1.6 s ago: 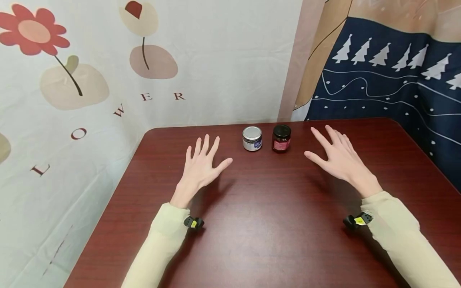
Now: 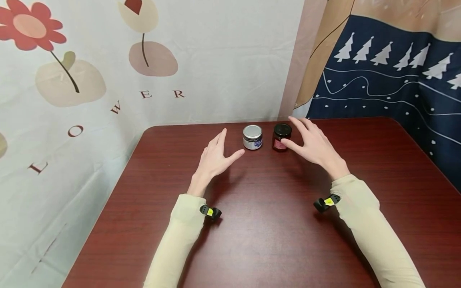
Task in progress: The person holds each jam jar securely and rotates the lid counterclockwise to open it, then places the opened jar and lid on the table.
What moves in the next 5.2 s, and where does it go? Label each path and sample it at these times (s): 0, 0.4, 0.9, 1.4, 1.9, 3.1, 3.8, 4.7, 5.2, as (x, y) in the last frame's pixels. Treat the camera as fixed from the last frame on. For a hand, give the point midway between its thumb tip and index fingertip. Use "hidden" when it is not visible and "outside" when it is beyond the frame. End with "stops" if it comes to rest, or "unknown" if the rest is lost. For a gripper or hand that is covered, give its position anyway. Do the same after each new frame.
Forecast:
left hand: (228, 139) (230, 138) (232, 136) (233, 137) (237, 137) (242, 139) (244, 141) stops
right hand: (280, 129) (273, 128) (264, 125) (255, 127) (247, 130) (246, 132) (244, 135) (242, 139) (240, 136)

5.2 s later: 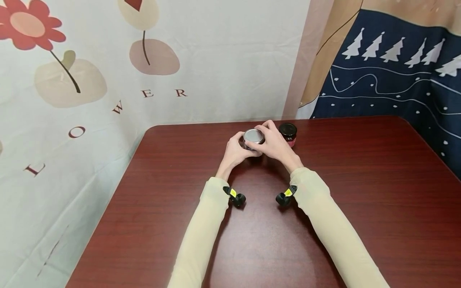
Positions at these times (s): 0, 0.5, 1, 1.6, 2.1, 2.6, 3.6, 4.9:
glass jam jar with white and blue label: (252, 146) (253, 147) (255, 148) (258, 150) (262, 152) (267, 154) (274, 158) (278, 165)
silver jar lid: (254, 137) (255, 138) (257, 139) (260, 142) (265, 144) (270, 147) (278, 152) (281, 160)
left hand: (250, 144) (251, 146) (255, 148) (257, 152) (262, 155) (267, 158) (274, 161) (278, 172)
right hand: (244, 137) (245, 138) (247, 140) (250, 143) (255, 146) (260, 149) (266, 154) (267, 160)

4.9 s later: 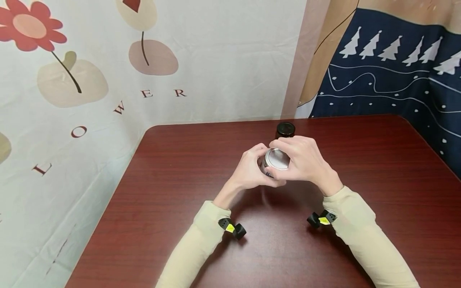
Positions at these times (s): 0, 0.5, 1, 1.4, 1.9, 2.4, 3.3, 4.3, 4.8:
glass jam jar with white and blue label: (274, 164) (275, 170) (274, 164) (271, 157) (272, 158) (273, 164) (268, 155) (269, 158) (267, 160)
silver jar lid: (277, 159) (278, 162) (278, 156) (275, 150) (275, 153) (276, 156) (271, 148) (275, 152) (273, 155)
left hand: (275, 171) (277, 173) (275, 170) (273, 163) (272, 165) (271, 171) (269, 162) stops

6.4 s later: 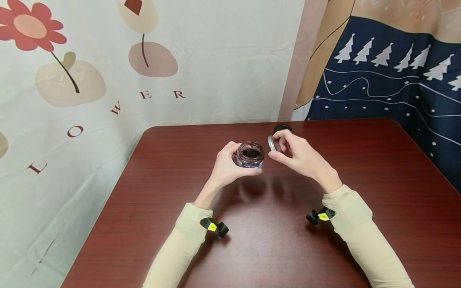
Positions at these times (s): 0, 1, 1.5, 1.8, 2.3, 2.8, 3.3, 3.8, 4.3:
glass jam jar with white and blue label: (250, 156) (243, 157) (238, 160) (235, 163) (233, 165) (232, 166) (231, 166) (229, 165) (226, 164)
silver jar lid: (272, 145) (270, 152) (264, 161) (261, 165) (260, 167) (259, 168) (257, 171) (255, 173) (252, 171)
left hand: (250, 161) (242, 158) (236, 161) (233, 163) (231, 165) (230, 167) (230, 168) (227, 167) (223, 167)
right hand: (266, 149) (262, 154) (256, 163) (254, 167) (252, 169) (252, 170) (252, 173) (250, 175) (247, 173)

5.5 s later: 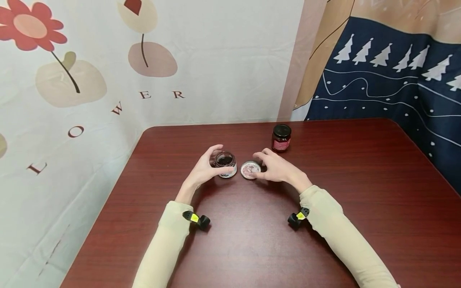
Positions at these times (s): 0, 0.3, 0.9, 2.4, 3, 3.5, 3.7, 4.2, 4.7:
left hand: (221, 157) (221, 153) (224, 148) (241, 139) (251, 139) (264, 144) (267, 145) (270, 148) (271, 148)
right hand: (247, 166) (247, 162) (254, 151) (273, 134) (276, 133) (278, 132) (280, 131) (280, 132) (275, 137)

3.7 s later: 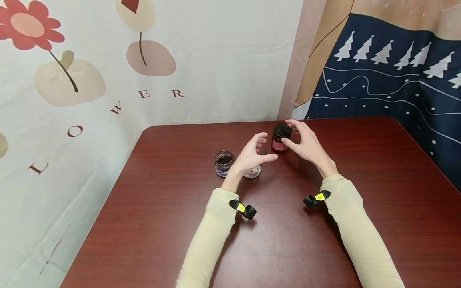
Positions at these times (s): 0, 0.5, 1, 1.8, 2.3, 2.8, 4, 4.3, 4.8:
dark jam jar with pink label and black lid: (281, 138) (279, 141) (280, 143) (282, 148) (282, 149) (281, 150) (284, 146) stops
left hand: (266, 144) (269, 147) (271, 147) (278, 152) stops
right hand: (279, 130) (279, 131) (274, 136) (269, 144) (269, 145) (269, 146) (271, 142) stops

